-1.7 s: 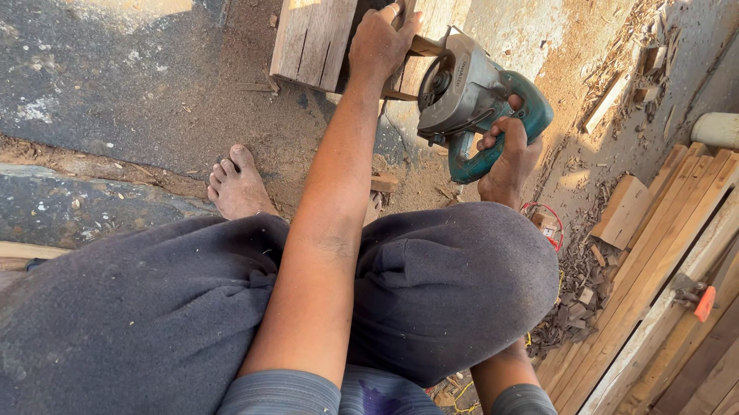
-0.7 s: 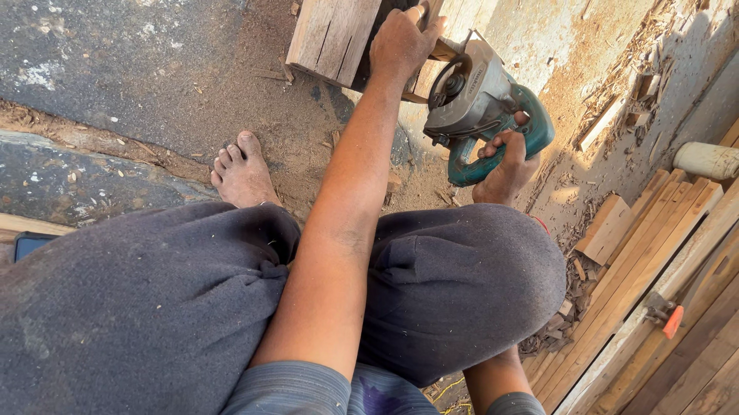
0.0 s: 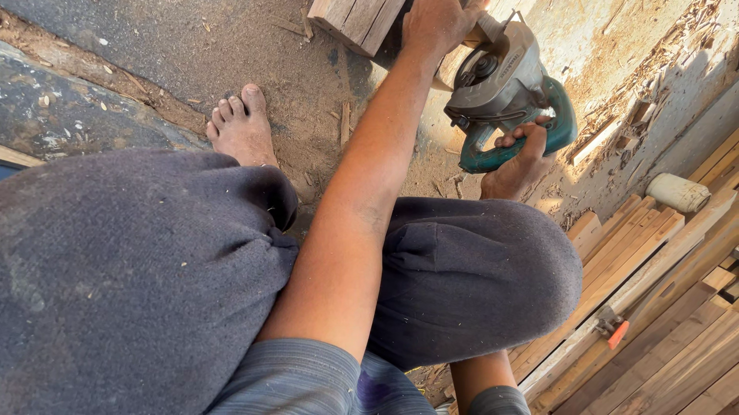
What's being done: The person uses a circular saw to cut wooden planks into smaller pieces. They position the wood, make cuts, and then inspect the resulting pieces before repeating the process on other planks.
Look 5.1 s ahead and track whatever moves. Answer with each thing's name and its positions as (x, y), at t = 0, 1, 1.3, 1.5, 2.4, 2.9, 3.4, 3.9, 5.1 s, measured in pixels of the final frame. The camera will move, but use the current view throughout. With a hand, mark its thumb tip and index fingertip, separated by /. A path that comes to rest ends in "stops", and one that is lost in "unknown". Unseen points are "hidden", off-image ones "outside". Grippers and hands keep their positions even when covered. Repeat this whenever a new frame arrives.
teal circular saw: (508, 92) (522, 85) (523, 81) (526, 81) (530, 76) (529, 76) (524, 84) (531, 74) (535, 73)
right hand: (530, 129)/(540, 116) (547, 116)/(554, 107) (549, 113)/(557, 105) (551, 111)/(559, 103) (558, 107)/(565, 98) (556, 107)/(564, 97) (548, 116)/(559, 99) (559, 107)/(564, 100) (562, 103)/(569, 95)

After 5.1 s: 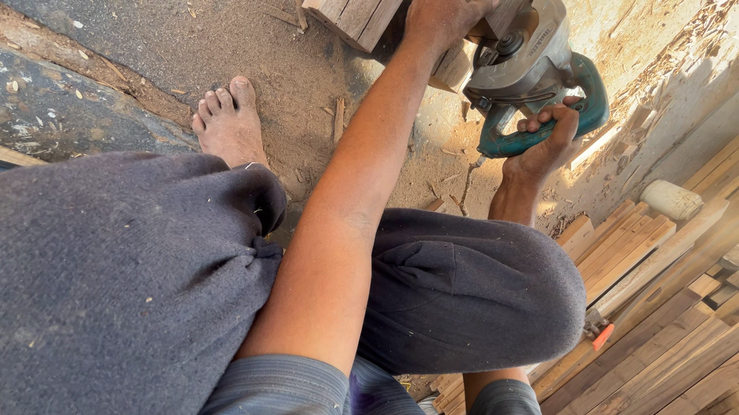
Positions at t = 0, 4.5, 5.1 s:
teal circular saw: (535, 75) (534, 66) (545, 55)
right hand: (561, 108)/(568, 100) (593, 93)/(570, 95) (606, 80)/(581, 83)

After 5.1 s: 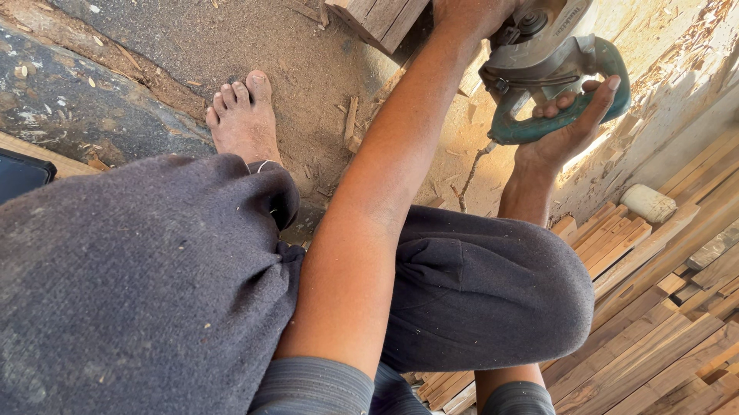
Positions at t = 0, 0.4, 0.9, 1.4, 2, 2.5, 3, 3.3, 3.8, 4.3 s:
teal circular saw: (552, 60) (555, 59) (560, 59) (560, 62) (568, 83) (606, 114) (495, 164) (484, 175) (492, 177) (485, 201)
left hand: outside outside outside outside outside outside outside (477, 5)/outside (445, 37)/outside (454, 86)/(425, 33)
right hand: (611, 90)/(585, 90) (613, 87)/(588, 76) (617, 84)/(592, 84) (608, 85)/(583, 82) (592, 85)/(565, 89) (642, 80)/(610, 87) (507, 167)/(502, 172) (498, 188)/(489, 184) (512, 187)/(503, 188) (479, 238)/(472, 238)

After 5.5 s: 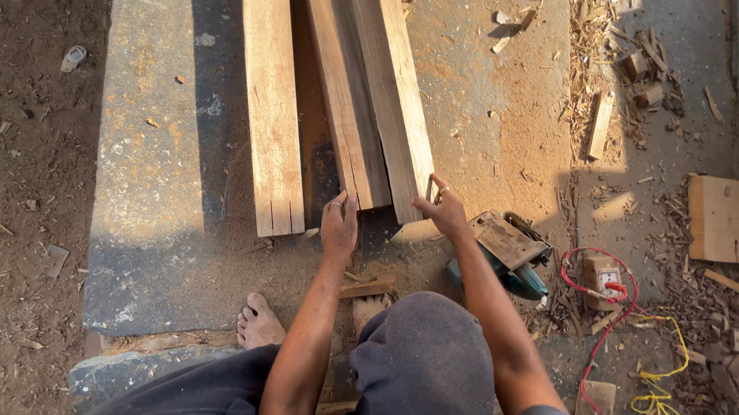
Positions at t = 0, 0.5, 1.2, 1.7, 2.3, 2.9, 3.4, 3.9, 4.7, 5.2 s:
thick wooden beam: (396, 106) (402, 119) (392, 140) (393, 117) (399, 109) (398, 100) (389, 107) (380, 113) (343, 69) (344, 149)
thick dark-grained wooden beam: (344, 104) (347, 111) (335, 134) (331, 110) (328, 93) (324, 85) (178, 82) (223, 94) (219, 98) (262, 85)
left hand: (351, 198)/(343, 195) (362, 201)/(341, 189) (365, 199)/(330, 174) (366, 189)/(327, 166) (369, 201)/(325, 162) (345, 179)/(304, 147) (111, 137)/(132, 128) (185, 195)/(179, 176) (188, 203)/(199, 198) (258, 199)/(251, 178)
right hand: (404, 198)/(431, 171) (402, 221)/(431, 199) (389, 239)/(416, 212) (363, 242)/(397, 198) (389, 241)/(417, 198) (395, 242)/(417, 196) (369, 225)/(402, 183) (378, 245)/(398, 202) (344, 175)/(365, 131) (289, 205)/(293, 177)

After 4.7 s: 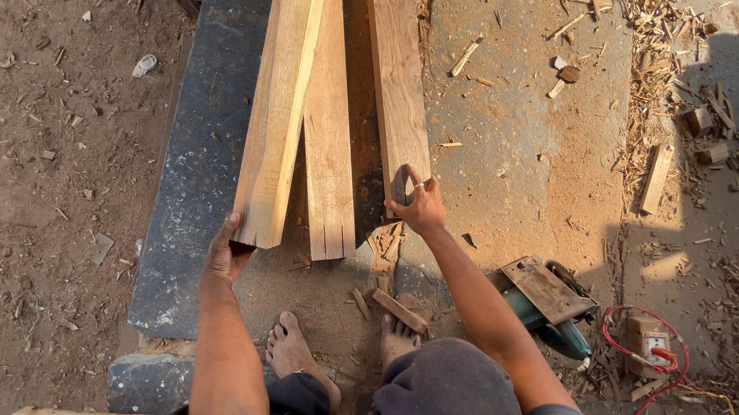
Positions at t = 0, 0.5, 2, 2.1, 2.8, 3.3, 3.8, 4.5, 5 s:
thick wooden beam: (400, 104) (406, 197) stops
thick dark-grained wooden beam: (278, 121) (324, 116) (425, 205) (426, 205) (423, 193) (415, 191) (416, 194) (427, 224) (430, 235)
small wooden block: (400, 310) (400, 310) (404, 315) (400, 313) (411, 247) (421, 220) (430, 226) (423, 173) (431, 204)
left hand: (238, 219)/(245, 211) (306, 224)/(298, 200) (387, 258)/(375, 247) (382, 258)/(372, 250) (394, 249)/(399, 246) (402, 238)/(396, 209) (441, 236)/(419, 220) (430, 180)/(407, 171) (436, 208)/(413, 202)
right hand: (386, 205)/(412, 164) (335, 232)/(340, 204) (406, 329)/(421, 311) (400, 330)/(414, 310) (442, 259)/(450, 243) (445, 249)/(452, 243) (445, 248)/(449, 246) (445, 256)/(451, 254) (446, 259)/(451, 257)

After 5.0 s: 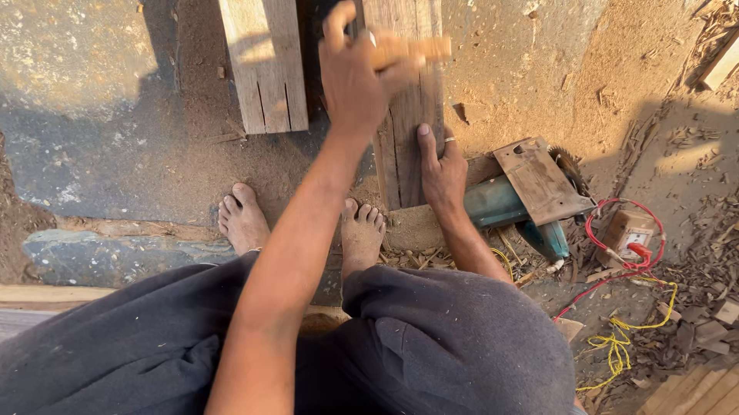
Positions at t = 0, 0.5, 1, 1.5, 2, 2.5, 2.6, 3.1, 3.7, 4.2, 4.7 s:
teal circular saw: (531, 198) (531, 198) (531, 198) (531, 198) (531, 198) (531, 198) (531, 198) (531, 198) (521, 192) (517, 179) (573, 182)
thick dark-grained wooden beam: (406, 98) (406, 66) (400, 53) outside outside outside outside outside (253, 4) outside outside
small wooden block: (410, 51) (409, 90) outside (363, 187) stops
left hand: (420, 57)/(389, 44) (431, 95)/(391, 77) outside (332, 78)/(337, 72) outside/(431, 13) (325, 60)/(396, 8) (329, 64)/outside (377, 27)/outside (375, 72)/outside (395, 69)/outside (396, 78)/outside
right hand: (425, 132)/(434, 127) (423, 127)/(436, 121) (420, 123)/(451, 103) (368, 150)/(426, 97) (371, 159)/(418, 111) (414, 161)/(436, 101) (428, 147)/(447, 82) (537, 80)/(567, 50) (565, 225)/(529, 218) (547, 207)/(545, 200) (718, 180)/(635, 166)

